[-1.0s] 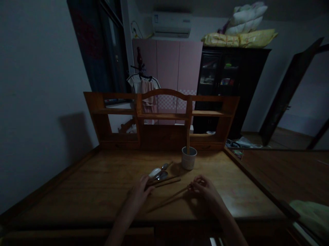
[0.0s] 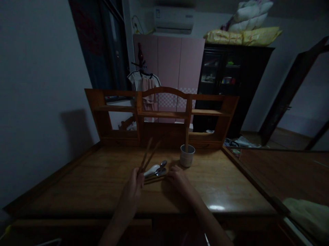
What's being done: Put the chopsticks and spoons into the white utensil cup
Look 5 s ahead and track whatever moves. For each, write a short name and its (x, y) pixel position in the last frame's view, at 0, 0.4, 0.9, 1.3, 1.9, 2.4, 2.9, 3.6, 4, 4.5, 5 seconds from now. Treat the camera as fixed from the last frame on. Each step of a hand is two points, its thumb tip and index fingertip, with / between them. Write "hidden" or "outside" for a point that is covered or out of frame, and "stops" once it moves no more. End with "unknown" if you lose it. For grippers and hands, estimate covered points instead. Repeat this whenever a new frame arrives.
lighter wooden chopstick pair: (145, 161) (177, 166) (188, 170) stops
left hand: (142, 174)/(145, 172) (177, 178)/(181, 177) (181, 184)/(185, 185) (184, 188)/(185, 181) (190, 188)/(192, 186) (188, 186)/(192, 185) (188, 187)/(191, 190) (189, 187)/(191, 187) stops
right hand: (168, 178)/(166, 179) (178, 166)/(175, 163) (190, 165)/(190, 164) (191, 163)/(190, 164) (186, 165)/(190, 167) (189, 164)/(188, 165) (188, 167)/(186, 166) stops

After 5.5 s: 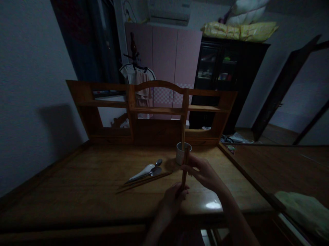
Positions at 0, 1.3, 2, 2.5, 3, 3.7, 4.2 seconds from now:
lighter wooden chopstick pair: (185, 172) (184, 173) (184, 171) (185, 171) (185, 171) (186, 172) (192, 138)
left hand: (186, 190)/(188, 188) (185, 188)/(188, 187) (186, 191)/(189, 186) (186, 193)/(189, 187) (187, 194)/(189, 188) (188, 195)/(190, 189) (184, 189)/(184, 181)
right hand: (184, 167)/(183, 166) (183, 168)/(182, 167) (184, 166)/(181, 163) (185, 166)/(182, 165) (186, 165)/(184, 167) (188, 165)/(185, 168) (196, 131)/(193, 131)

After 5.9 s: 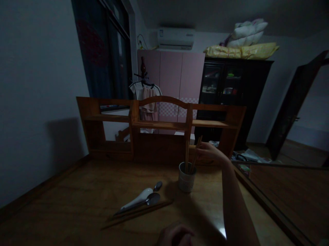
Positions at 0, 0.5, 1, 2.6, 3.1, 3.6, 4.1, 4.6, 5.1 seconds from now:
darker wooden chopstick pair: (140, 213) (140, 213) (140, 213) (140, 213) (140, 213) (140, 213) (135, 215) (150, 220) (172, 190)

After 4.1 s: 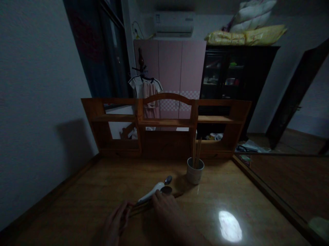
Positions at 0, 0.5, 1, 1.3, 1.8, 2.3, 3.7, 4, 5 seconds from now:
darker wooden chopstick pair: (152, 205) (165, 208) (184, 184) (211, 189) (214, 209) (205, 203) (226, 200) (200, 199) (198, 200)
left hand: (127, 209)/(127, 202) (125, 200)/(133, 201) (130, 202)/(137, 199) (158, 215)/(162, 206) (186, 230)/(190, 224) (178, 220)/(184, 224) (182, 217)/(187, 215) (198, 224)/(198, 213) (196, 215)/(200, 220)
right hand: (158, 204)/(154, 199) (162, 204)/(159, 200) (186, 186)/(182, 183) (213, 186)/(212, 184) (214, 210)/(212, 207) (219, 205)/(228, 193) (221, 207)/(218, 198) (201, 205)/(196, 200) (200, 204)/(192, 195)

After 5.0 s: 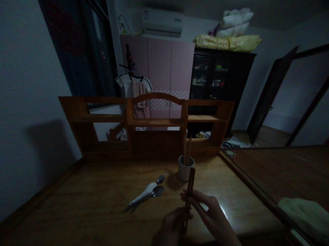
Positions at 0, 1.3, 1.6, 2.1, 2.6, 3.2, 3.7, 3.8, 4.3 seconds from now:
darker wooden chopstick pair: (189, 196) (189, 193) (187, 192) (186, 191) (185, 188) (197, 147) (196, 150) (195, 150) (193, 154)
left hand: (187, 210)/(192, 215) (188, 212)/(193, 218) (188, 213)/(191, 210) (189, 214)/(191, 211) (189, 213)/(191, 207) (185, 210)/(184, 201) (183, 208)/(187, 208) (183, 208)/(187, 208) (184, 207)/(188, 210)
right hand: (191, 199)/(184, 191) (190, 197)/(183, 188) (188, 195)/(182, 194) (186, 194)/(181, 199) (185, 190)/(182, 190) (204, 141)/(203, 139) (195, 146)/(196, 147) (194, 148)/(195, 149) (189, 155)/(192, 157)

